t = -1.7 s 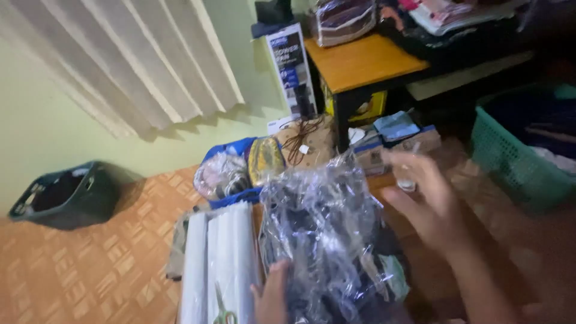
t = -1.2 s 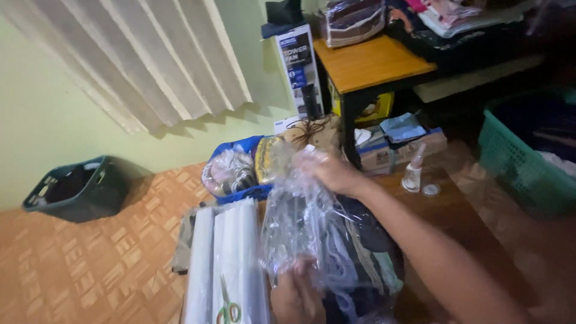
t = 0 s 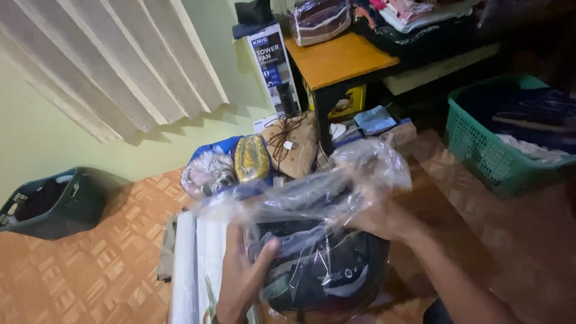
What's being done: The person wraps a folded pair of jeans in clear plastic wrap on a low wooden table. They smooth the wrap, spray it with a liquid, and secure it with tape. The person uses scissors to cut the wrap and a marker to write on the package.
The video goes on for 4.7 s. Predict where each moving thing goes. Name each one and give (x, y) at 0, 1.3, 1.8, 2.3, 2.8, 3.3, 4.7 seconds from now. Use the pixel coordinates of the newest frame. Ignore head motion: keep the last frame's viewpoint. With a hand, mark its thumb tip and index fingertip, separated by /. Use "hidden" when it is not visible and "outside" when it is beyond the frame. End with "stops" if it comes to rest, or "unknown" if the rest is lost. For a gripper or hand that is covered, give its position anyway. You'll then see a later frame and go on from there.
stack of folded blue jeans: (320, 252) (273, 165) (294, 211) (291, 223) (291, 223) (284, 227) (297, 231)
clear plastic bag: (311, 212) (270, 156) (301, 231) (307, 251) (311, 256) (296, 251) (307, 267)
left hand: (275, 238)/(256, 211) (213, 152)/(238, 169) (264, 283)/(283, 285) (287, 307)/(283, 310) (233, 299)/(249, 289) (239, 267)/(270, 250) (278, 318)/(280, 312)
right hand: (327, 222)/(337, 162) (315, 139)/(316, 130) (363, 280)/(354, 264) (353, 306)/(367, 316) (391, 223)/(378, 216) (307, 233)/(339, 208) (401, 271)/(399, 257)

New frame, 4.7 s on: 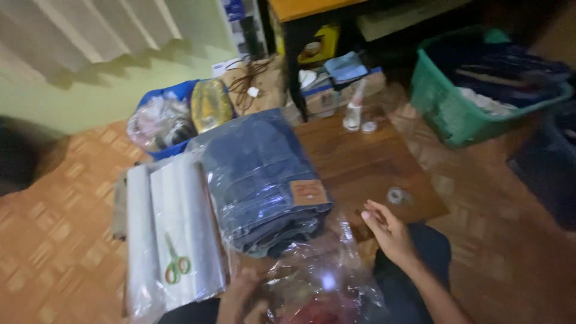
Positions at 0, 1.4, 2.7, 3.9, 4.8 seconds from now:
clear plastic bag: (275, 216) (279, 210) (289, 207) (274, 207) (267, 193)
left hand: (246, 265)/(247, 258) (313, 245)/(312, 230) outside/(280, 321) (253, 261)/(258, 250) (234, 205)/(238, 213)
right hand: (366, 216)/(365, 203) (332, 318)/(319, 307) (324, 297)/(320, 297) (321, 257)/(316, 259) (285, 182)/(295, 192)

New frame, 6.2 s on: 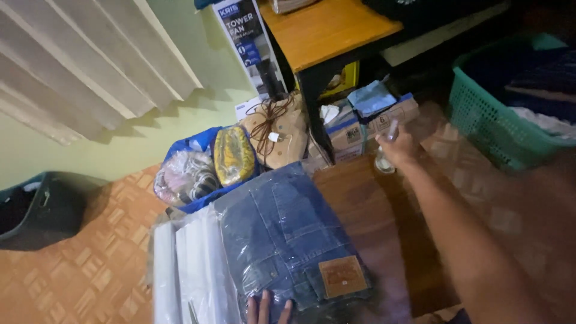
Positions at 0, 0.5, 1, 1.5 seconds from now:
clear plastic bag: (292, 257) (297, 271) (300, 284) (309, 280)
small clear spray bottle: (388, 148) (383, 189) (404, 255) (415, 275)
left hand: (294, 317)/(290, 302) outside/(290, 297) outside outside
right hand: (379, 136)/(389, 133) (382, 188)/(383, 177) (395, 261)/(403, 242) (406, 271)/(408, 248)

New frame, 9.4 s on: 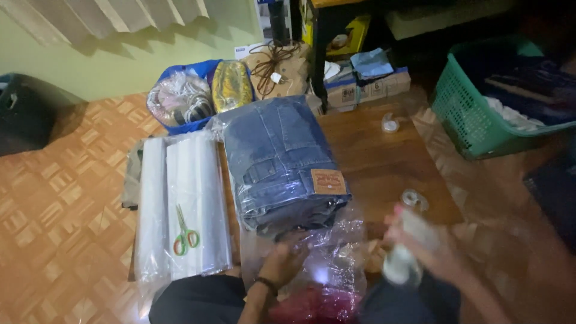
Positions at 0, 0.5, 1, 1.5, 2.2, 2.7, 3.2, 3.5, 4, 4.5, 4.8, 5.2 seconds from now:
small clear spray bottle: (407, 248) (370, 168) (364, 165) stops
clear tape dispenser: (413, 199) (413, 199) (413, 199) (413, 199) (413, 199) (413, 199) (406, 200) (400, 202) (320, 271) (296, 273) stops
left hand: (310, 246)/(310, 236) (338, 244)/(343, 231) (241, 248)/(227, 233) (253, 260)/(248, 270) (266, 304)/(269, 304) unknown
right hand: (392, 234)/(391, 216) (360, 169)/(366, 158) (368, 188)/(375, 177) (346, 224)/(345, 229) (344, 267)/(350, 272) (376, 233)/(377, 237) (401, 206)/(405, 188) (394, 200)/(402, 189) (315, 274)/(324, 261) (305, 277)/(305, 276) (305, 278)/(298, 264) (309, 283)/(304, 270)

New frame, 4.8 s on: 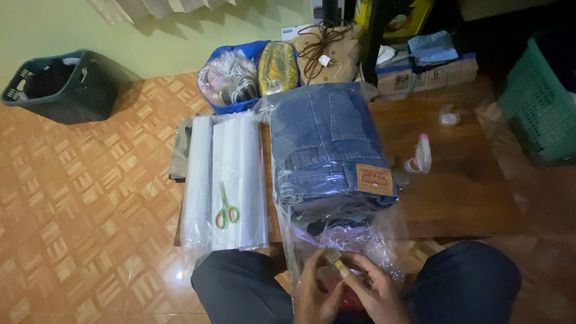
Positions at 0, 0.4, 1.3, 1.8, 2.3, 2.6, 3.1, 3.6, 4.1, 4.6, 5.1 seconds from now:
clear tape dispenser: (334, 262) (335, 265) (346, 271) (352, 283) (342, 284) (254, 239) (227, 221) stops
left hand: (345, 277)/(323, 247) (348, 280)/(327, 248) (354, 285)/(340, 252) (365, 292)/(353, 263) (357, 306)/(351, 271) (268, 247)/(242, 224) (256, 246)/(245, 228) (331, 280)/(343, 285) (295, 279)/(309, 288) (328, 254)/(324, 238) (362, 245)/(363, 235)
right hand: (342, 270)/(334, 255) (344, 276)/(339, 262) (352, 269)/(348, 272) (357, 265)/(354, 264) (358, 254)/(352, 249) (359, 270)/(357, 253) (362, 277)/(361, 257) (348, 302)/(369, 248) (379, 286)/(384, 261) (373, 311)/(378, 277) (375, 301)/(372, 281)

